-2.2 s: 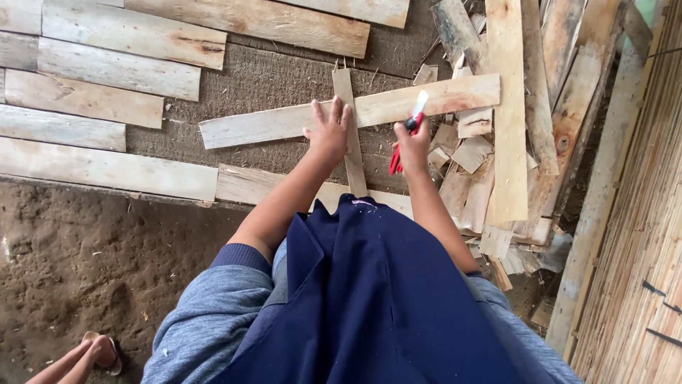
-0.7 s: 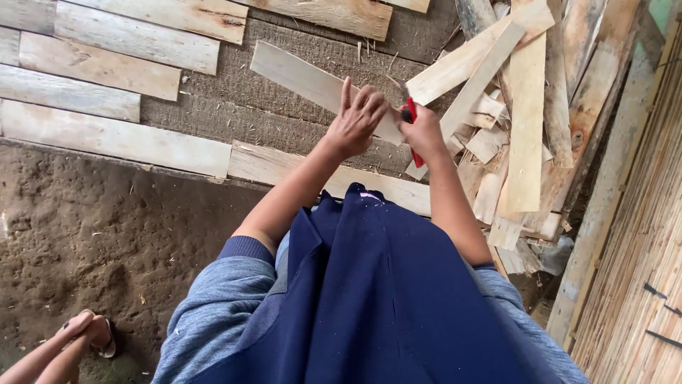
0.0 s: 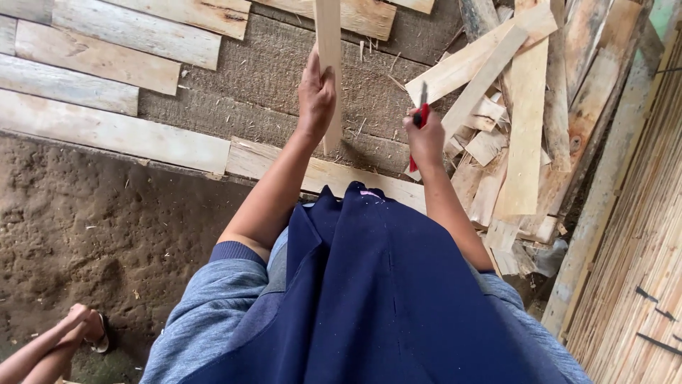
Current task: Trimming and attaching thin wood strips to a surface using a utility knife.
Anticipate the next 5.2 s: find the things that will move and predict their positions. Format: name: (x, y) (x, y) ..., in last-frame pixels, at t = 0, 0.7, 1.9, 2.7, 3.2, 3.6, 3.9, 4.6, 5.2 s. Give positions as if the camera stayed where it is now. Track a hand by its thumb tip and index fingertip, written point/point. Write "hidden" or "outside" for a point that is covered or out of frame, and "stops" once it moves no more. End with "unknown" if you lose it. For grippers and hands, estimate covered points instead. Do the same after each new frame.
red utility knife: (420, 119) (530, 118) (472, 105) (287, 136) (320, 125) (407, 144) (387, 152) (332, 131) (305, 122)
pale whitish wood strip: (329, 69) (426, 137) (408, 152) (408, 152) (408, 152) (406, 152) (390, 147) (261, 137) (215, 127)
wood strip with a reddish stain: (478, 55) (478, 55) (419, 81) (190, 135) (216, 119) (270, 113) stops
left hand: (331, 70)/(326, 39) (425, 156)/(445, 128) (360, 99)/(379, 63) (234, 144)/(224, 112) (259, 148)/(251, 122) (331, 160)/(339, 140) (334, 174)/(330, 123) (228, 112)/(234, 107) (280, 77)/(284, 54)
right hand: (406, 121)/(411, 113) (523, 109)/(532, 108) (464, 102)/(481, 82) (273, 146)/(275, 113) (310, 138)/(319, 98) (404, 153)/(399, 132) (383, 160)/(380, 125) (317, 145)/(319, 137) (298, 87)/(291, 77)

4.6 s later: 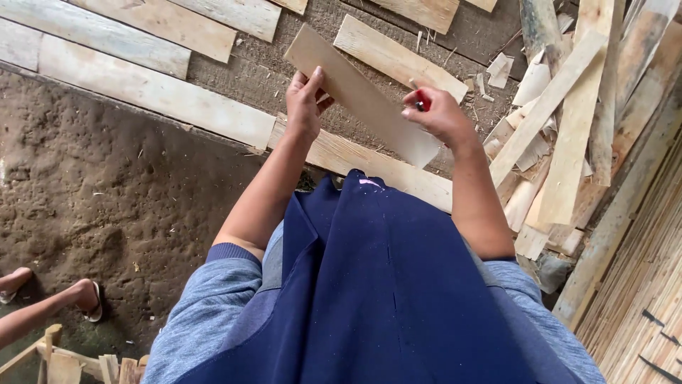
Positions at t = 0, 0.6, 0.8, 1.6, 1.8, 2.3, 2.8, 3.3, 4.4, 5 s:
red utility knife: (422, 103) (430, 82) (417, 82) (408, 119) (408, 117) (407, 115) (405, 111) (400, 113) (382, 147) (380, 125)
pale whitish wood strip: (362, 97) (344, 73) (315, 92) (315, 103) (313, 104) (315, 104) (315, 104) (311, 101) (316, 97) (306, 97)
left hand: (320, 72)/(322, 69) (395, 39)/(409, 15) (381, 83)/(397, 41) (352, 139)/(358, 100) (353, 139)/(359, 100) (361, 134)/(359, 102) (358, 130)/(359, 101) (330, 117)/(333, 89) (314, 122)/(326, 89) (315, 116)/(305, 88)
right hand: (404, 117)/(404, 109) (428, 47)/(437, 32) (407, 90)/(414, 80) (388, 119)/(389, 110) (389, 119)/(390, 111) (393, 121)/(393, 116) (393, 120)/(396, 114) (387, 122)/(396, 110) (372, 147)/(376, 139) (367, 128)/(371, 105)

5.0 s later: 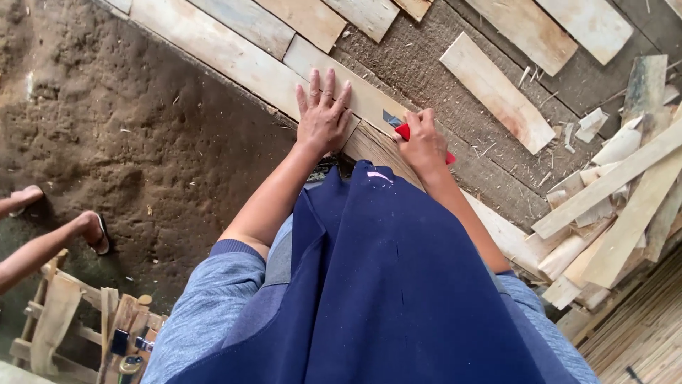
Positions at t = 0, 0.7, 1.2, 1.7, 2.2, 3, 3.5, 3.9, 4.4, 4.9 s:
red utility knife: (411, 135) (410, 134) (410, 137) (409, 134) (457, 111) (399, 118) (383, 111) (384, 111) (434, 123) (437, 132)
pale whitish wood strip: (354, 95) (349, 94) (349, 94) (348, 94) (340, 105) stops
wood strip with a reddish stain: (498, 93) (498, 93) (498, 93) (498, 93) (491, 100) (390, 103) (375, 94) (372, 94) (377, 92) (379, 91)
left hand: (350, 111)/(347, 80) (349, 111)/(344, 79) (351, 110)/(344, 77) (350, 110)/(342, 78) (359, 108)/(350, 74) (324, 90)/(306, 58) (325, 97)/(320, 62) (326, 100)/(318, 63) (368, 97)/(361, 61) (369, 98)/(361, 60)
right hand: (398, 136)/(408, 114) (393, 135)/(407, 117) (396, 136)/(409, 117) (392, 136)/(406, 117) (452, 118)/(462, 96) (381, 113)/(387, 91) (366, 110)/(374, 85) (364, 107)/(373, 79) (417, 130)/(428, 98) (417, 133)/(429, 100)

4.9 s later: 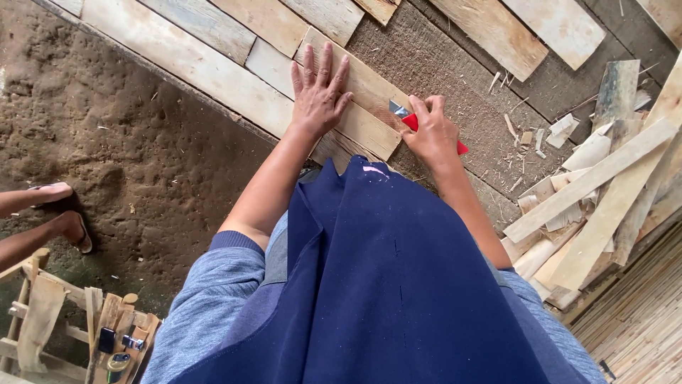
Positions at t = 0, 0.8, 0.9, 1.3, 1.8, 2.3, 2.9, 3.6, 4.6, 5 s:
red utility knife: (423, 127) (422, 129) (421, 130) (416, 120) (405, 112) (383, 113) (413, 141) (503, 205) (520, 221) (532, 232)
wood strip with a reddish stain: (363, 86) (365, 88) (366, 88) (366, 87) (368, 89) (376, 92) (392, 95) stops
narrow wood strip: (589, 180) (589, 180) (589, 180) (589, 180) (589, 180) (589, 180) (589, 180) (630, 197) (595, 201) (603, 215)
long yellowish wood strip: (616, 195) (616, 195) (616, 195) (616, 195) (616, 195) (616, 195) (616, 195) (616, 195) (599, 234) (614, 240)
left hand: (353, 94)/(344, 55) (354, 95)/(345, 55) (355, 95)/(343, 55) (355, 95)/(345, 56) (346, 86)/(329, 52) (333, 93)/(311, 60) (389, 141)/(403, 107) (459, 196)/(487, 184) (518, 191)/(499, 163) (521, 190)/(506, 181)
right hand: (403, 128)/(414, 94) (405, 131)/(412, 96) (404, 132)/(413, 96) (402, 120)/(410, 91) (393, 110)/(402, 85) (376, 120)/(378, 86) (405, 149)/(425, 126) (496, 202)/(514, 202) (513, 223)/(516, 219) (526, 231)/(536, 225)

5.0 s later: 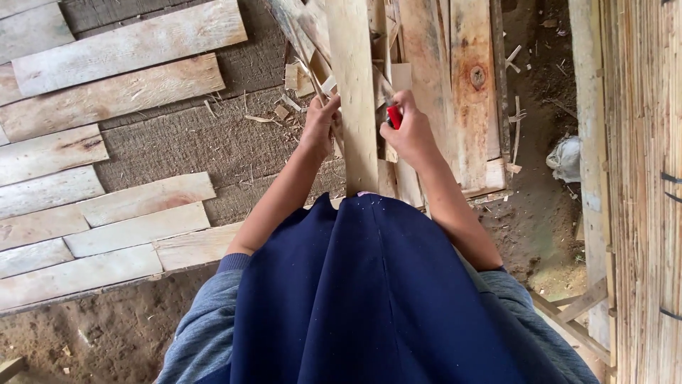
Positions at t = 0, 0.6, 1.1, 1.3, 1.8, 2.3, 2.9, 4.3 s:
red utility knife: (395, 116) (443, 99) (408, 103) (438, 92) (429, 104) (432, 96) (491, 110) (443, 106)
narrow wood strip: (317, 85) (316, 82) (318, 79) (313, 75) (311, 74) (314, 78) (369, 74) (360, 83)
long yellowish wood strip: (355, 91) (354, 86) (343, 80) (340, 80) (342, 79) (345, 81) (394, 93) (388, 113)
orange-tan wood strip: hidden hidden hidden hidden hidden (423, 41) (474, 69) (437, 56)
left hand: (344, 96)/(334, 102) (338, 88)/(340, 89) (346, 86)/(343, 91) (343, 87)/(339, 91) (339, 97)/(335, 91) (340, 96)/(336, 93) (393, 102)/(387, 91) (377, 109)/(387, 92)
right hand: (383, 125)/(392, 106) (424, 106)/(445, 104) (397, 113)/(403, 97) (423, 92)/(442, 76) (431, 104)/(436, 80) (421, 96)/(433, 96) (475, 113)/(486, 105) (421, 111)/(449, 86)

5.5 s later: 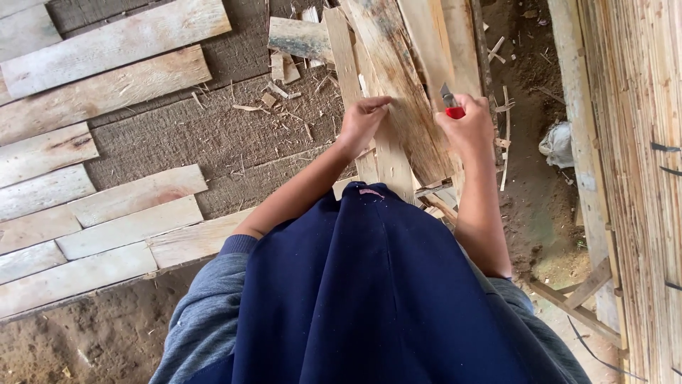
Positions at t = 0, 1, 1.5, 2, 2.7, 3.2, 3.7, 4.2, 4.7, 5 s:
red utility knife: (455, 112) (474, 121) (447, 111) (446, 123) (482, 114) (511, 139) (375, 147) (380, 95) (443, 84) (446, 74)
wood strip with dark streaks: (396, 80) (376, 79) (364, 91) (346, 92) (378, 87) (374, 87) (345, 98) (345, 98) hidden hidden
orange-tan wood strip: (435, 59) (445, 75) hidden hidden hidden hidden hidden hidden hidden hidden
brown weathered wood strip: hidden hidden hidden hidden (463, 72) (447, 70) (315, 88) (337, 61) (405, 27) (404, 26)
left hand: (387, 108)/(395, 98) (375, 115)/(368, 101) (358, 113)/(350, 96) (344, 113)/(332, 94) (375, 112)/(364, 93) (369, 100)/(359, 90) (310, 82)/(311, 66) (333, 88)/(327, 59) (382, 102)/(379, 86) (379, 102)/(379, 89)
right hand: (438, 119)/(448, 105) (455, 115)/(464, 104) (436, 117)/(452, 88) (438, 124)/(446, 106) (458, 110)/(463, 107) (481, 123)/(492, 121) (364, 151)/(366, 141) (368, 107)/(366, 78) (417, 90)/(435, 59) (427, 67)/(431, 49)

